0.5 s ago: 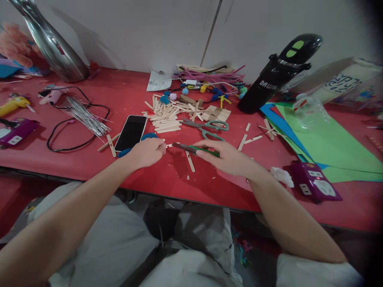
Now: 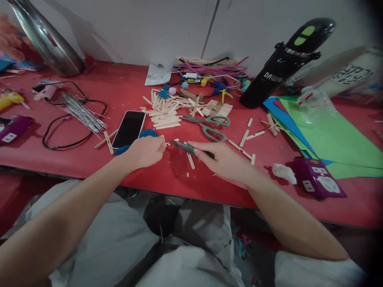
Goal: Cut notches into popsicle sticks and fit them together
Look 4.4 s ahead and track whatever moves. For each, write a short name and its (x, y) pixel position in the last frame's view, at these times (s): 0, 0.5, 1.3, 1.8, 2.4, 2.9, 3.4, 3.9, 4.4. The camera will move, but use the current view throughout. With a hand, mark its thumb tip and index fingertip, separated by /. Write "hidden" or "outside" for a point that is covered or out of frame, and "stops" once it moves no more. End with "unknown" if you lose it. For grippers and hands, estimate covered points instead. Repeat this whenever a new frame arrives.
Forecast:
green utility knife: (193, 149) (191, 152) (207, 151) (203, 164) (198, 157) (197, 159) (199, 160) stops
notched popsicle stick: (169, 143) (170, 143) (169, 142) (176, 147) (180, 145) stops
left hand: (163, 144)/(160, 151) (163, 145)/(161, 151) (163, 145)/(160, 151) (170, 149)/(164, 155) (173, 147)/(167, 151) stops
right hand: (195, 151)/(184, 149) (195, 156)/(183, 147) (201, 152)/(198, 149) (187, 149)/(191, 157) (188, 153)/(184, 152) stops

